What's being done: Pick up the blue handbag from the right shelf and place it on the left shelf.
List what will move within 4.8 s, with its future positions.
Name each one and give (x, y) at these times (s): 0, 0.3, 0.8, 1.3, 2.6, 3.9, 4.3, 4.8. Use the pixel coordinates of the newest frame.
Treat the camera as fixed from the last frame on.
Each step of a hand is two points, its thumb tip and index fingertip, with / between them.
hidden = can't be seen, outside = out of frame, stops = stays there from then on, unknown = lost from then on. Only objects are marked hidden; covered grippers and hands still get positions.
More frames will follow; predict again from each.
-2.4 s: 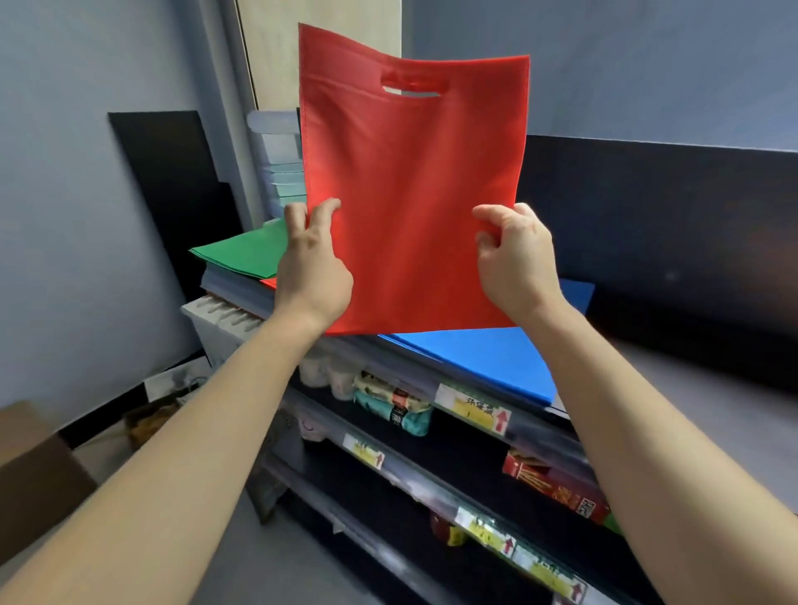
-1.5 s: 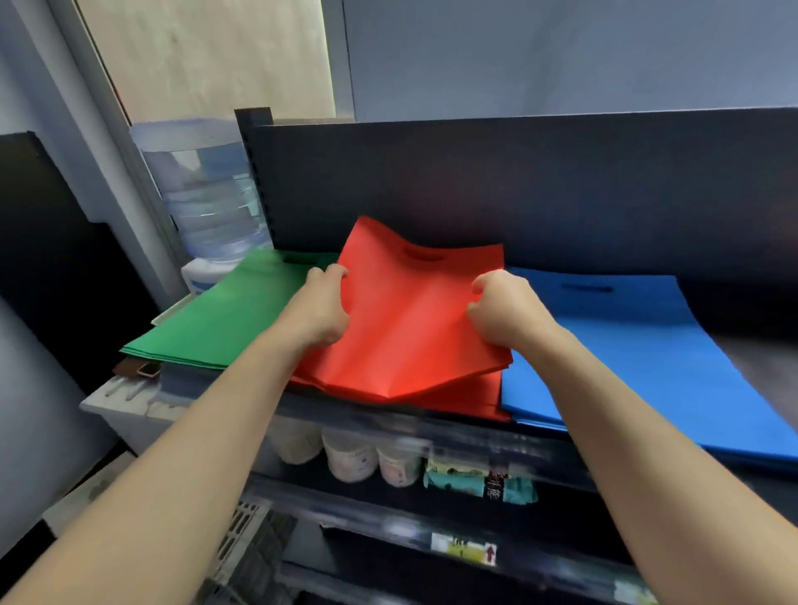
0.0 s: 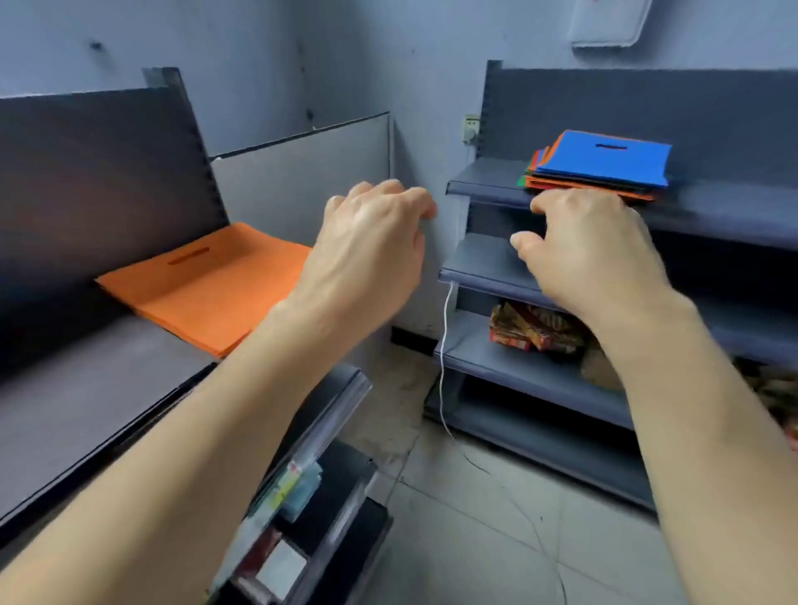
left hand: (407, 221)/(429, 202) (521, 198)/(537, 184) (533, 136)/(543, 128) (555, 137)/(560, 133) (555, 168)/(562, 167) (566, 159)/(582, 158) (564, 161)/(570, 168) (567, 157)/(580, 138)
right hand: (520, 223)/(536, 203) (631, 204)/(651, 194) (614, 137)/(635, 145) (638, 139)/(658, 140) (626, 166)/(649, 172) (636, 167)/(661, 167) (639, 167)/(663, 166) (637, 169)/(656, 176)

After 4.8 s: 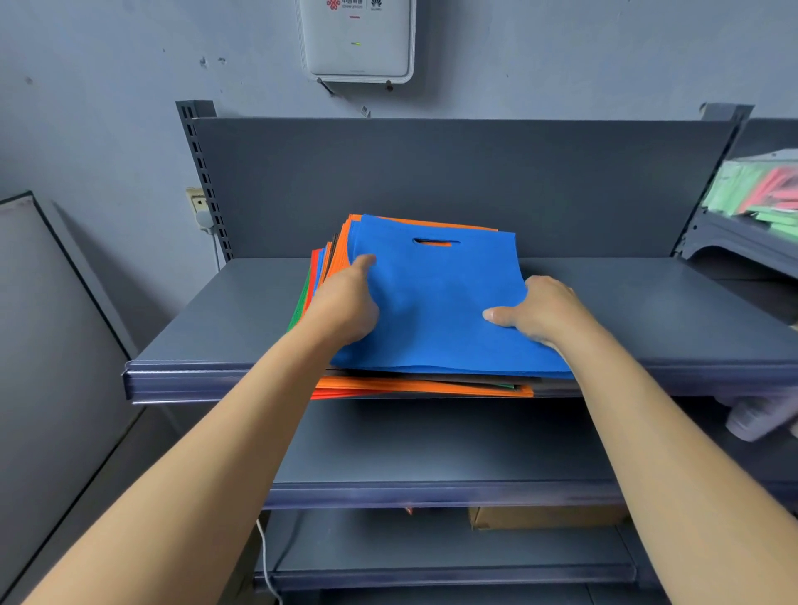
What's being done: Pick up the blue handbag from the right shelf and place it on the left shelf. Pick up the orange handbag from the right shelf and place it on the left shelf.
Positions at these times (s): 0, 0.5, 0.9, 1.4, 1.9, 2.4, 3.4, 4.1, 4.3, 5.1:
bunch of blue handbags: (439, 299) (471, 288) (411, 249) outside hidden hidden hidden hidden hidden hidden
left hand: (355, 301)/(372, 253) (373, 300)/(404, 286) (290, 291)/(320, 236) outside unknown
right hand: (482, 308)/(512, 312) (535, 281)/(548, 262) (464, 236)/(477, 193) (96, 345)/(59, 284) unknown

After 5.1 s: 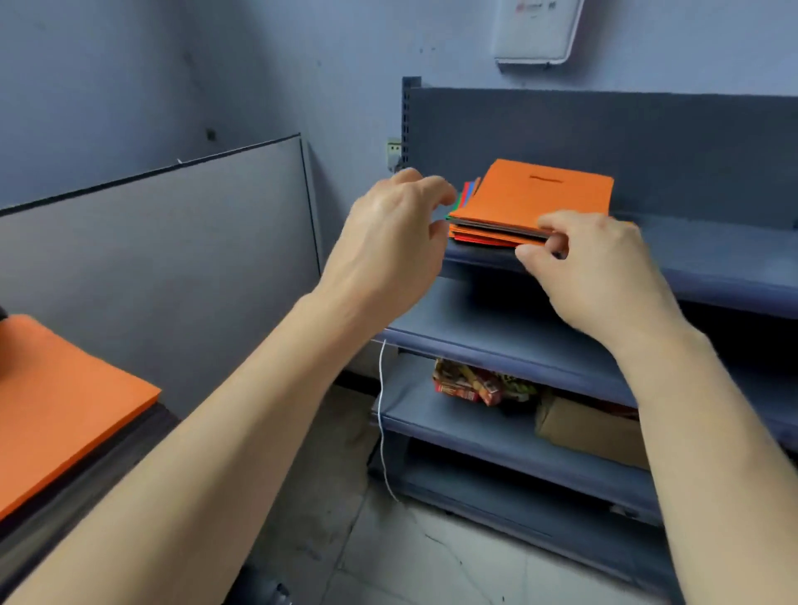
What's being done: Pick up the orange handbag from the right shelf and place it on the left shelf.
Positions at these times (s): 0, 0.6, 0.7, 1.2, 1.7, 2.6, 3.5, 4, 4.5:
left hand: (436, 210)/(451, 184) (467, 156)/(475, 150) (466, 161)/(479, 157) (488, 205)/(471, 205) (494, 207)/(475, 211) (484, 209)/(483, 203) (491, 209)/(508, 186) (498, 205)/(506, 181) (492, 209)/(483, 199)
right hand: (521, 240)/(533, 231) (552, 168)/(575, 153) (558, 177)/(581, 163) (557, 207)/(587, 207) (556, 216)/(591, 205) (561, 216)/(589, 208) (565, 220)/(593, 209) (568, 220)/(600, 204) (568, 220)/(601, 205)

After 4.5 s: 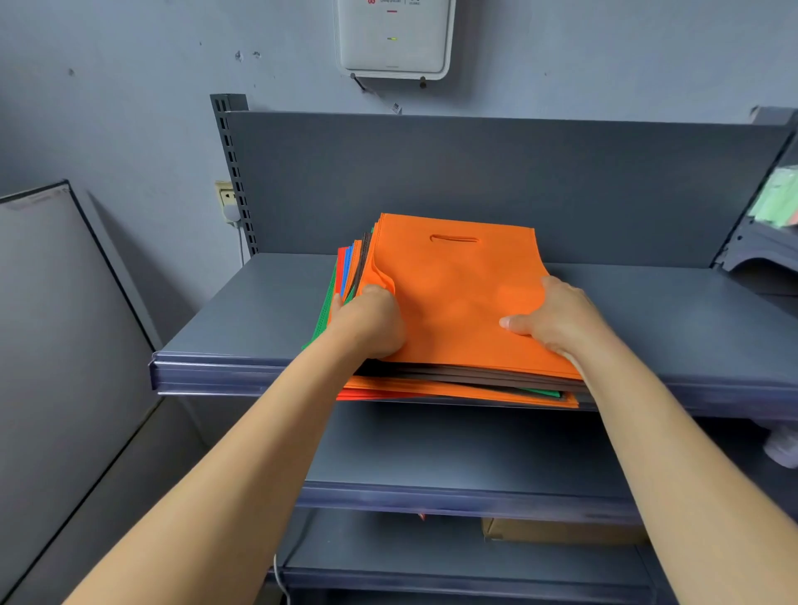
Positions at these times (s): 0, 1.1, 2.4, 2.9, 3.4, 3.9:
bunch of orange handbags: (455, 294) (454, 289) (459, 289) (445, 284) (444, 298) (437, 228)
left hand: (383, 319)/(366, 294) (413, 325)/(388, 307) (386, 308)/(395, 303) (395, 286)/(379, 234) (391, 282)/(390, 274) (355, 231)/(342, 172)
right hand: (498, 317)/(535, 283) (487, 313)/(534, 278) (481, 310)/(529, 280) (483, 306)/(530, 274) (492, 301)/(527, 281) (493, 245)/(535, 237)

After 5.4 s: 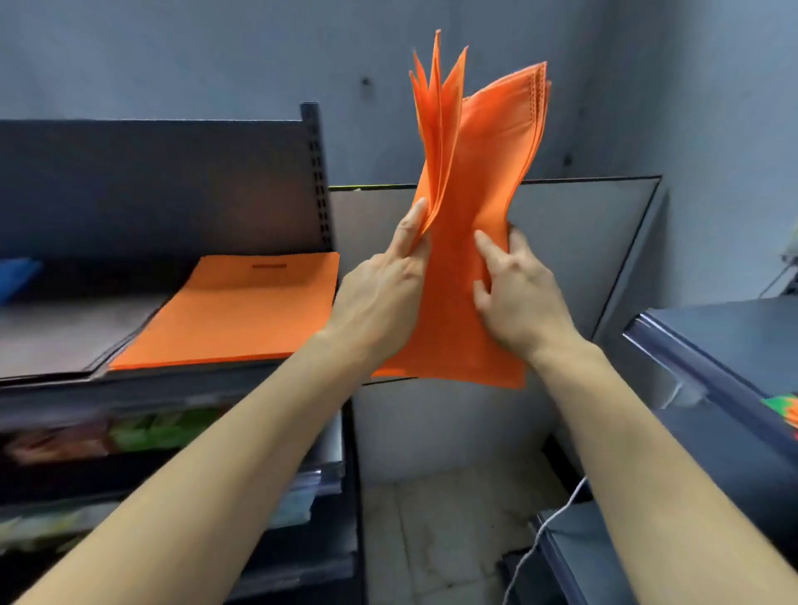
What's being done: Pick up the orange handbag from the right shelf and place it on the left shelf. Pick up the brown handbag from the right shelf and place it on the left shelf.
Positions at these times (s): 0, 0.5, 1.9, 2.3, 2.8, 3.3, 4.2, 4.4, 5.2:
bunch of orange handbags: (461, 237) (109, 266) (213, 307) stops
left hand: (389, 279)/(433, 211) (25, 293)/(52, 215) (268, 241)/(282, 224) (482, 316)/(512, 306) outside outside outside outside outside
right hand: (482, 273)/(476, 226) (203, 274)/(193, 225) (318, 264)/(333, 243) (534, 360)/(567, 342) outside outside outside outside outside

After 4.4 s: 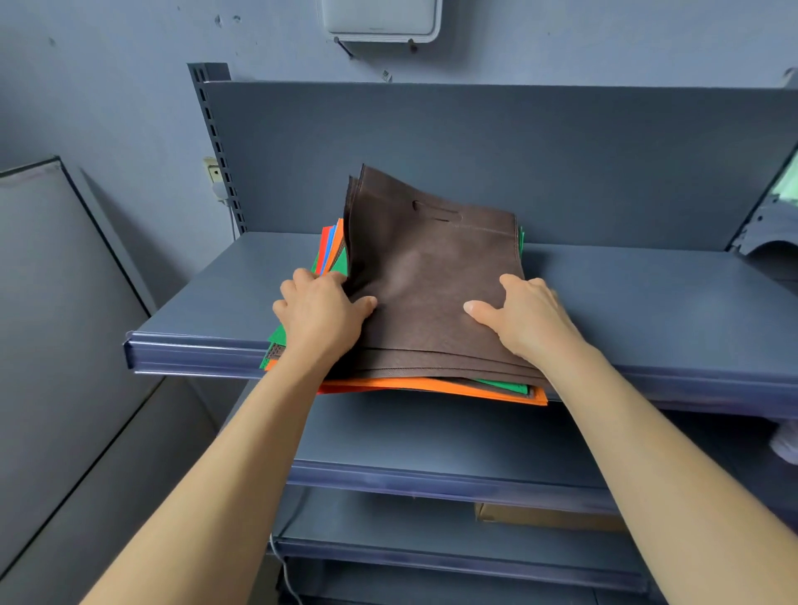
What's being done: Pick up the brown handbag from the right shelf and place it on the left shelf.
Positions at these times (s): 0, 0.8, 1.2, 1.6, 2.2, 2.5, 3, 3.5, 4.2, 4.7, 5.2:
bunch of brown handbags: (428, 284) (423, 281) (444, 287) (446, 292) (464, 280) (459, 272) (302, 242) hidden hidden hidden hidden
left hand: (370, 290)/(338, 277) (325, 284)/(325, 269) (366, 286)/(345, 250) (366, 291)/(348, 269) (361, 280)/(393, 244) (359, 260)/(392, 222) (148, 271)/(146, 173) unknown
right hand: (467, 297)/(501, 281) (465, 291)/(498, 277) (491, 294)/(534, 270) (492, 295)/(533, 266) (515, 285)/(540, 250) (535, 247)/(537, 205) (385, 242)/(356, 173) unknown

